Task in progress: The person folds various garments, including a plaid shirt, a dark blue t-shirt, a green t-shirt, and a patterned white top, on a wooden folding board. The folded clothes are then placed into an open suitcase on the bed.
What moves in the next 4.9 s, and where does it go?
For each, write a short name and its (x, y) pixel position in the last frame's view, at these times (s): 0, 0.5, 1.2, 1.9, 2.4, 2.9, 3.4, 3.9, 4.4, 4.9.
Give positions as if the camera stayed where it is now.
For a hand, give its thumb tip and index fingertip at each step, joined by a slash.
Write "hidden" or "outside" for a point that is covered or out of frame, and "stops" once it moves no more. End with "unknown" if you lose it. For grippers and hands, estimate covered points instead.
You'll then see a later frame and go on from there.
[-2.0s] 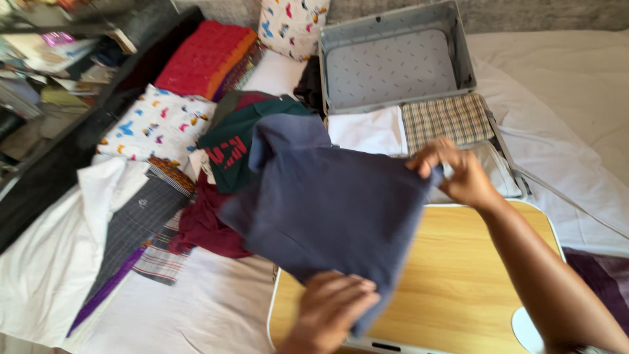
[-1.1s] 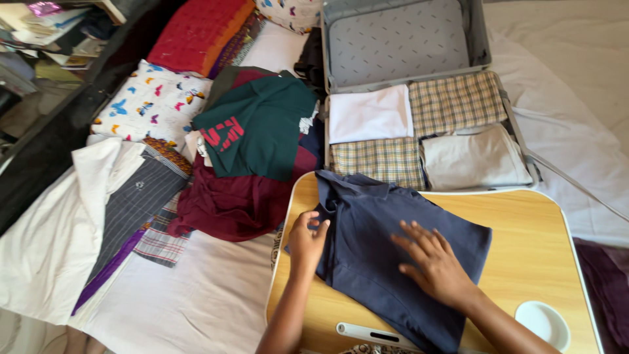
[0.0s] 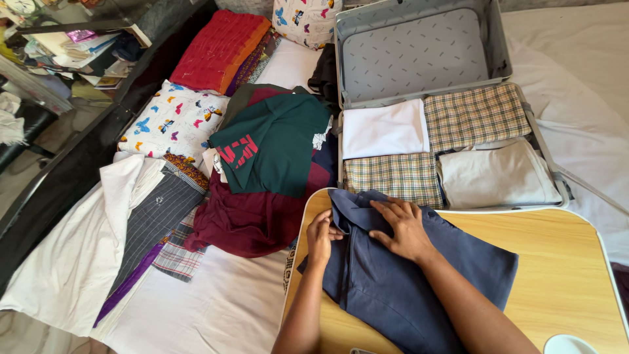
dark blue collared t-shirt: (408, 275) (407, 270) (406, 265) (403, 262) (399, 263) (402, 262) (406, 265) (406, 265) (408, 270) (410, 271)
left hand: (328, 217)/(335, 208) (329, 217)/(339, 209) (338, 216)/(340, 201) (342, 210)/(349, 196) (352, 206)/(359, 193) (343, 212)/(353, 204) (357, 213)/(359, 205) (351, 197)/(353, 191) (370, 207)/(353, 182) (362, 248)/(343, 248)
right hand: (372, 233)/(374, 201) (388, 216)/(388, 208) (395, 210)/(394, 204) (408, 205)/(402, 200) (402, 208)/(395, 200) (393, 227)/(383, 204) (408, 221)/(397, 212) (384, 221)/(383, 199) (380, 222)/(377, 203) (380, 222)/(379, 207)

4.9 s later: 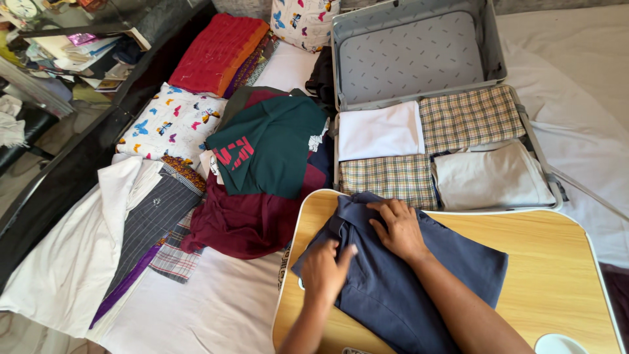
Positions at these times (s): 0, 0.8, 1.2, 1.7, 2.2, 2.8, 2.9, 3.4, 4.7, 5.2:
left hand: (353, 247)/(335, 248) (357, 247)/(344, 232) (351, 250)/(341, 216) (350, 282)/(324, 244) (379, 292)/(375, 259) (398, 327)/(407, 291) (401, 325)/(419, 302) (359, 313)/(391, 299) (328, 271)/(347, 265) (348, 277)/(335, 245)
right hand: (372, 222)/(371, 207) (361, 233)/(365, 197) (362, 226)/(362, 187) (357, 215)/(360, 184) (379, 286)/(378, 249) (433, 275)/(441, 243) (443, 275)/(448, 242) (472, 288)/(483, 262) (472, 279)/(470, 282) (466, 281)/(479, 241)

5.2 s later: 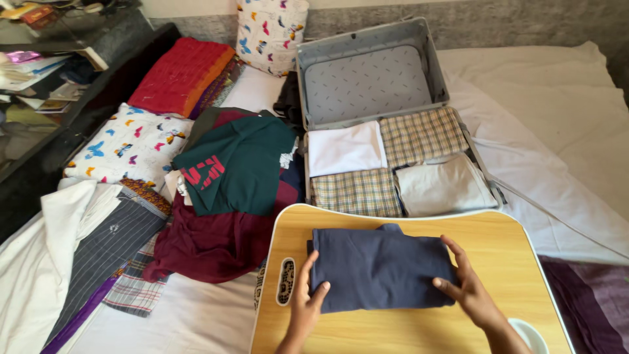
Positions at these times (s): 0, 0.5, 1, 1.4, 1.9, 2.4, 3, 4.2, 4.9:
dark blue collared t-shirt: (381, 268) (375, 270) (374, 270) (371, 270) (379, 276) (378, 278) (373, 277) (380, 293) (375, 276)
left hand: (329, 286)/(315, 256) (324, 285)/(320, 257) (324, 282)/(322, 257) (330, 279)/(312, 251) (367, 272)/(356, 242) (362, 273)/(343, 241) (360, 273)/(341, 242) (341, 295)/(312, 267) (322, 307)/(307, 310)
right hand: (438, 281)/(446, 243) (428, 263)/(426, 252) (426, 273)/(424, 257) (426, 275)/(428, 252) (377, 271)/(380, 242) (382, 269)/(394, 239) (389, 281)/(393, 244) (424, 297)/(446, 271) (438, 313)/(452, 295)

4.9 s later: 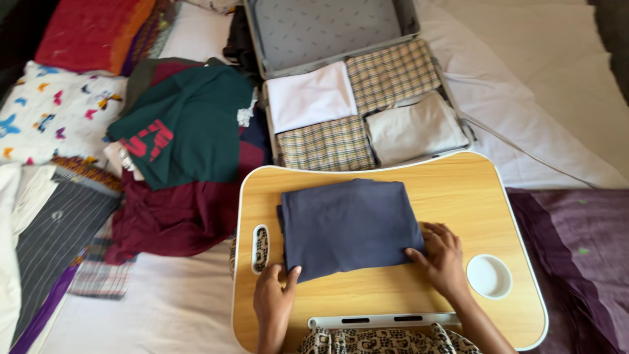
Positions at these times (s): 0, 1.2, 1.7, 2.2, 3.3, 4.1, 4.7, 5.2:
dark blue collared t-shirt: (348, 228) (347, 225) (347, 224) (358, 226) (417, 121) (418, 118) (414, 122) (413, 123)
left hand: (298, 267)/(284, 271) (332, 233)/(314, 205) (311, 230)/(268, 217) (321, 246)/(315, 225) (390, 155)/(381, 121) (408, 159)/(406, 115) (402, 159)/(401, 113) (403, 163)/(404, 114)
right hand: (409, 252)/(421, 234) (381, 226)/(383, 193) (391, 212)/(415, 192) (404, 235)/(406, 211) (438, 136)/(454, 110) (431, 146)/(438, 113) (459, 138)/(456, 133) (449, 126)/(433, 111)

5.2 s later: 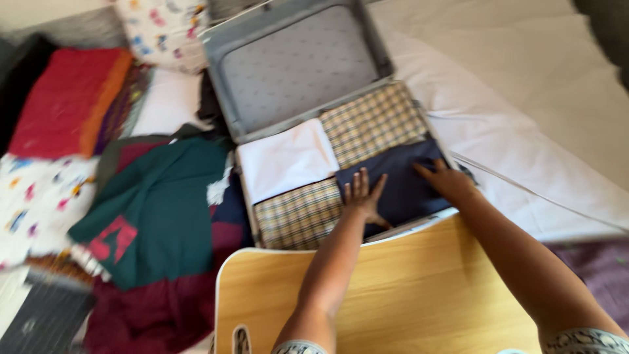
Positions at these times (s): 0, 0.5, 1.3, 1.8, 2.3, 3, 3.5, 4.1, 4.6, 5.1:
dark blue collared t-shirt: (395, 185) (388, 203) stops
green t-shirt with red print: (157, 211) (157, 211) (163, 215) (170, 212) (246, 242) (312, 286) (355, 283) (368, 293) (365, 312) (356, 315)
left hand: (389, 232)/(384, 174) (344, 215)/(335, 195) (124, 252)/(86, 270) (116, 241)/(108, 247) (263, 320)/(267, 318) outside (215, 305)/(195, 306) (198, 298)/(200, 295) outside (308, 307)/(298, 284)
right hand: (438, 180)/(417, 164) (430, 189)/(433, 176) (255, 295)/(243, 282) (252, 295)/(240, 283) (325, 261)/(308, 255) outside/(361, 331) (478, 307)/(474, 304) (485, 303)/(488, 295) (497, 318)/(523, 294) (389, 333)/(392, 294)

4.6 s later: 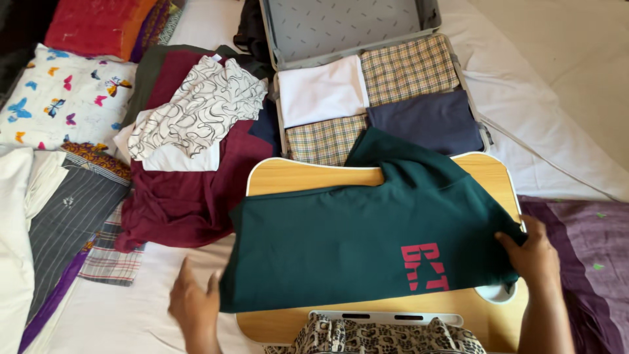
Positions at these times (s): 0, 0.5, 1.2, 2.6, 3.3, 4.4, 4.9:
green t-shirt with red print: (374, 236) (375, 227) (371, 225) (380, 214) (383, 212) (388, 218) (383, 215)
left hand: (219, 271)/(189, 256) (339, 204)/(333, 184) (385, 212)/(387, 191) (400, 218)/(392, 182) (398, 214)/(392, 180) (405, 200)/(407, 186) (394, 178)/(394, 171)
right hand: (497, 234)/(522, 216) (406, 232)/(413, 201) (405, 138)/(407, 138) (413, 106)/(416, 98) (473, 193)/(461, 188) (492, 190)/(506, 185) (479, 155)/(480, 150)

